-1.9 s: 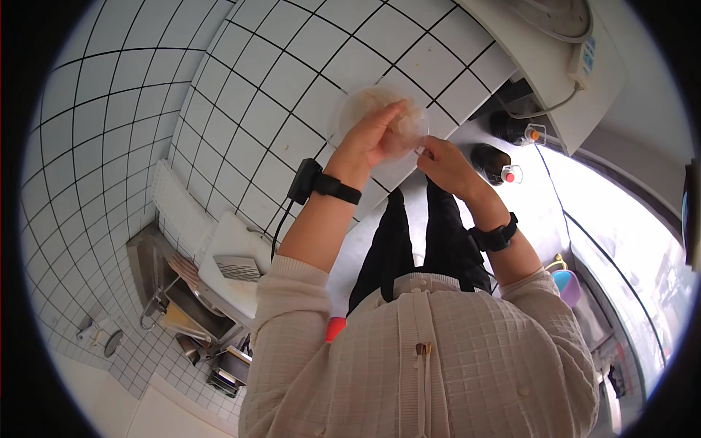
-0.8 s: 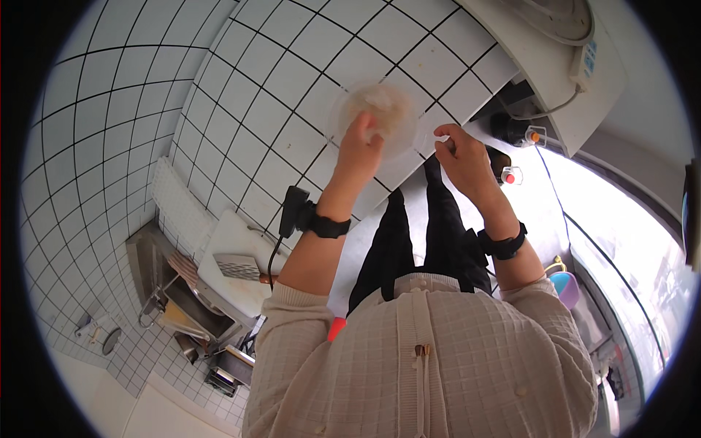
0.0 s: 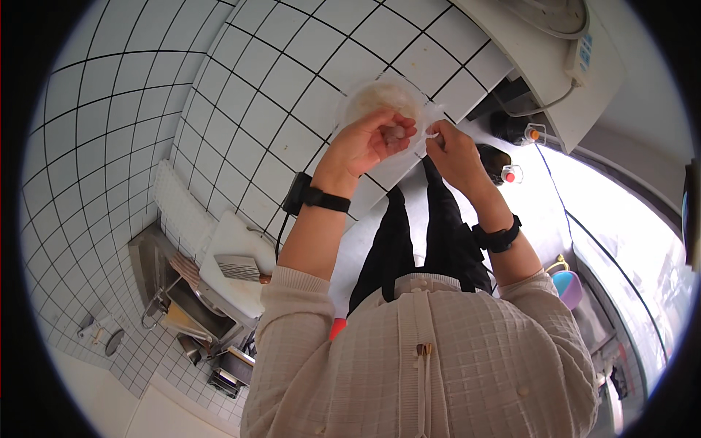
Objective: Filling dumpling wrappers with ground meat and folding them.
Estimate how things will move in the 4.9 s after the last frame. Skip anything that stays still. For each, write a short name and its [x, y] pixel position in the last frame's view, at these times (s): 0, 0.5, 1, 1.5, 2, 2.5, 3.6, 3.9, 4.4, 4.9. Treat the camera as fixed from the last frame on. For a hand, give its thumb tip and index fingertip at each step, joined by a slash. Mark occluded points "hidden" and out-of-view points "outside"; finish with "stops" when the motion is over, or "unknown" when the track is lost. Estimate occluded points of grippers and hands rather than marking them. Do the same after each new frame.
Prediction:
handful of raw peeled shrimp: [394, 132] [373, 137] [376, 166] [405, 137] [409, 138] hidden [393, 148] [412, 156] [406, 209] hidden
left hand: [389, 111]/[400, 116] [354, 116]/[375, 124] [366, 140]/[384, 149] [386, 146]/[391, 134] [389, 145]/[388, 129] [388, 140]/[390, 133] [363, 143]/[359, 139] [364, 125]/[364, 121] [410, 168]/[441, 183] [481, 285]/[471, 291]
right hand: [432, 142]/[433, 133] [419, 137]/[418, 126] [385, 156]/[383, 142] [393, 138]/[392, 134] [396, 138]/[393, 131] [397, 131]/[392, 122] [375, 148]/[379, 145] [392, 155]/[392, 149] [429, 220]/[416, 206] [516, 364]/[508, 354]

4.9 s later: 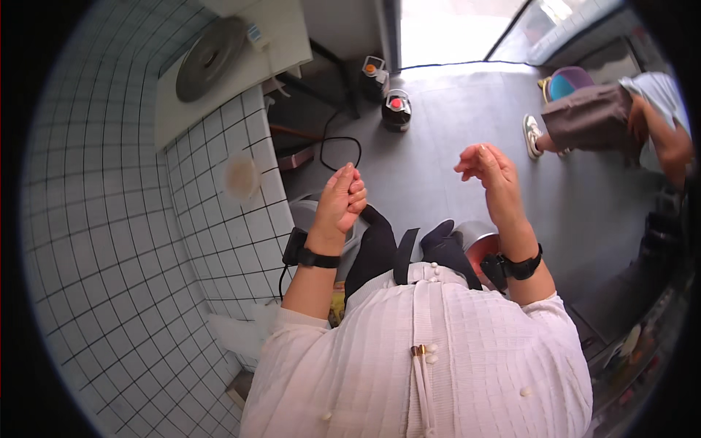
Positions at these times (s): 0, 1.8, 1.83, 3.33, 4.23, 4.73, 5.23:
left hand: [350, 163]/[355, 175] [658, 234]/[654, 230] [660, 231]/[655, 228] [681, 177]/[679, 179] unknown
right hand: [484, 147]/[464, 156] [635, 314]/[634, 309] [638, 312]/[637, 307] unknown

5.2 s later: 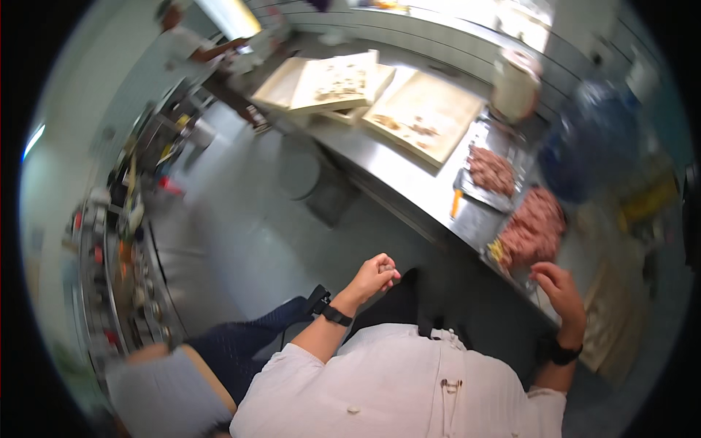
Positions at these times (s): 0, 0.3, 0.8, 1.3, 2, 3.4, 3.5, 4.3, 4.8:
handful of raw peeled shrimp: hidden hidden hidden [243, 242] hidden [510, 267] [517, 271] [575, 356] [554, 336]
blue-handled scissors: hidden hidden hidden hidden hidden [647, 360] [647, 360] [629, 354] [639, 367]
left hand: [396, 271]/[396, 268] [352, 243]/[352, 242] [281, 220]/[285, 221] [237, 239]/[239, 237] [213, 206]/[215, 205] [509, 273]/[510, 272] [516, 277]/[517, 276] [576, 351]/[578, 348] [556, 330]/[554, 329]
right hand: [539, 276]/[534, 271] [493, 202]/[485, 204] [334, 151]/[334, 155] [313, 139]/[315, 143] [322, 158]/[328, 164] [590, 400]/[586, 399] [594, 401]/[590, 400] [622, 359]/[621, 362] [624, 372]/[623, 372]

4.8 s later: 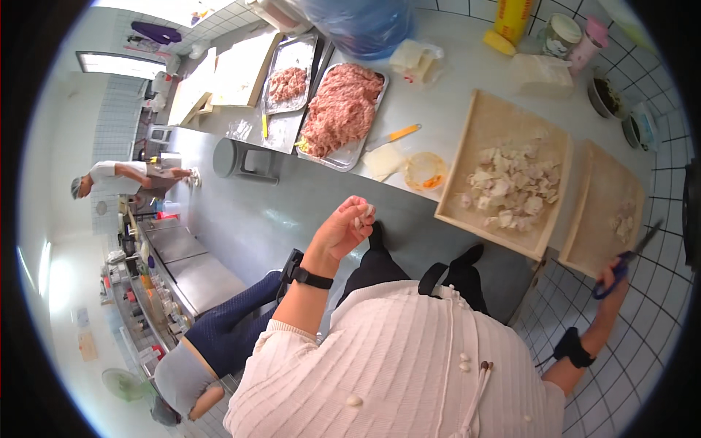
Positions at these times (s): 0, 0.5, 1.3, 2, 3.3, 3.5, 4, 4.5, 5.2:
handful of raw peeled shrimp: [364, 215] [322, 172] [335, 169] [336, 169] [335, 169] [332, 167] [331, 169] [320, 173] [319, 173]
blue-handled scissors: [629, 257] [331, 201] [319, 177] [321, 172] [325, 171] [326, 171] [324, 168] stops
left hand: [362, 207]/[360, 205] [318, 171]/[315, 170] [329, 172]/[328, 171] [331, 173]/[330, 172] [331, 171]/[330, 172] [328, 168]/[328, 169] [330, 169]/[330, 169] stops
right hand: [608, 263]/[608, 262] [356, 237]/[368, 230] [335, 209]/[350, 212] [335, 203]/[349, 204] [341, 207]/[359, 209] [341, 209]/[358, 211] [339, 206]/[357, 207] [339, 208]/[355, 205] [340, 209]/[358, 201]

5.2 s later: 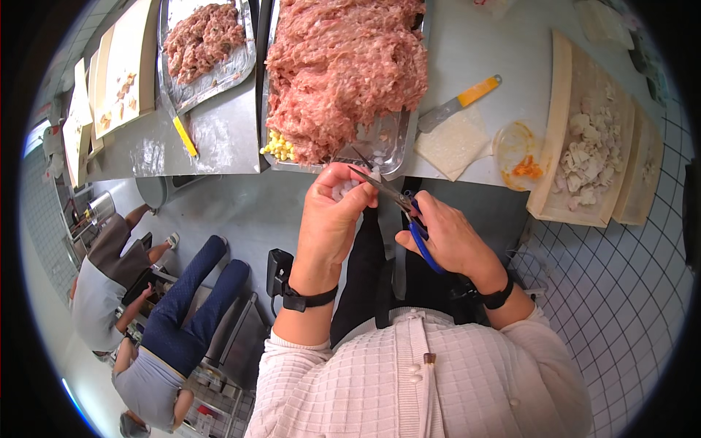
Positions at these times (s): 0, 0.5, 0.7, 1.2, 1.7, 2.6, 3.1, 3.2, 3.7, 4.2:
handful of raw peeled shrimp: [345, 188] [344, 185] [345, 185] [338, 183] [336, 181] [363, 197] [362, 200] [364, 198] [366, 181] [362, 182]
blue-handled scissors: [407, 208] [410, 206] [410, 207] [409, 204] [417, 208] [420, 208] [426, 214] [426, 214] [423, 216] [431, 212]
left hand: [371, 186]/[362, 175] [370, 181]/[363, 172] [372, 182]/[365, 171] [371, 181]/[355, 166] [368, 168]/[356, 170] [363, 183]/[363, 175] [354, 178]/[365, 169] [357, 177]/[367, 167] [356, 172]/[361, 167] [358, 169]/[359, 160]
right hand: [398, 236]/[422, 211] [400, 235]/[425, 214] [400, 235]/[425, 212] [404, 231]/[430, 211] [407, 231]/[427, 226] [418, 238]/[427, 233] [416, 244]/[438, 229] [417, 245]/[438, 229] [413, 247]/[435, 229] [420, 241]/[440, 231]

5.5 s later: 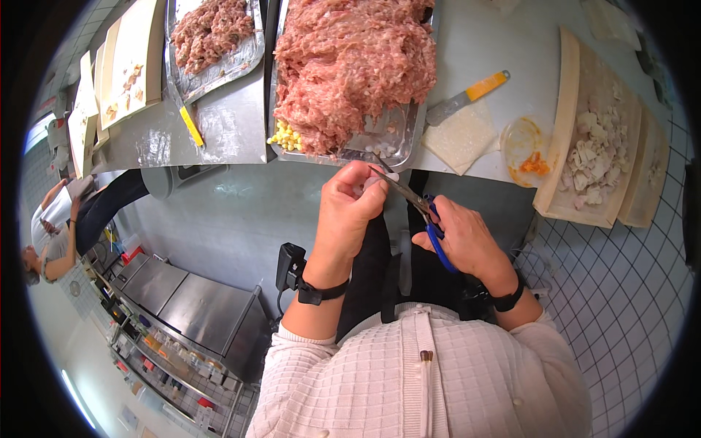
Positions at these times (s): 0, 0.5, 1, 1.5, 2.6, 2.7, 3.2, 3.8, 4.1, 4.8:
handful of raw peeled shrimp: [369, 183] [374, 167] [376, 175] [358, 181] [353, 175] [354, 174] [362, 178] [362, 182] [371, 192] [386, 183]
left hand: [386, 182]/[382, 176] [377, 172]/[376, 165] [370, 169]/[375, 166] [379, 174]/[377, 169] [373, 162]/[369, 152] [368, 161]/[369, 151] [374, 179]/[366, 165] [382, 178]/[372, 173] [388, 182]/[380, 182] [375, 184]/[384, 178]
right hand: [412, 240]/[439, 214] [410, 237]/[437, 215] [413, 228]/[441, 216] [409, 235]/[434, 219] [412, 226]/[435, 223] [419, 223]/[431, 230] [429, 235]/[434, 238] [411, 245]/[439, 223] [403, 244]/[435, 210] [411, 251]/[436, 227]

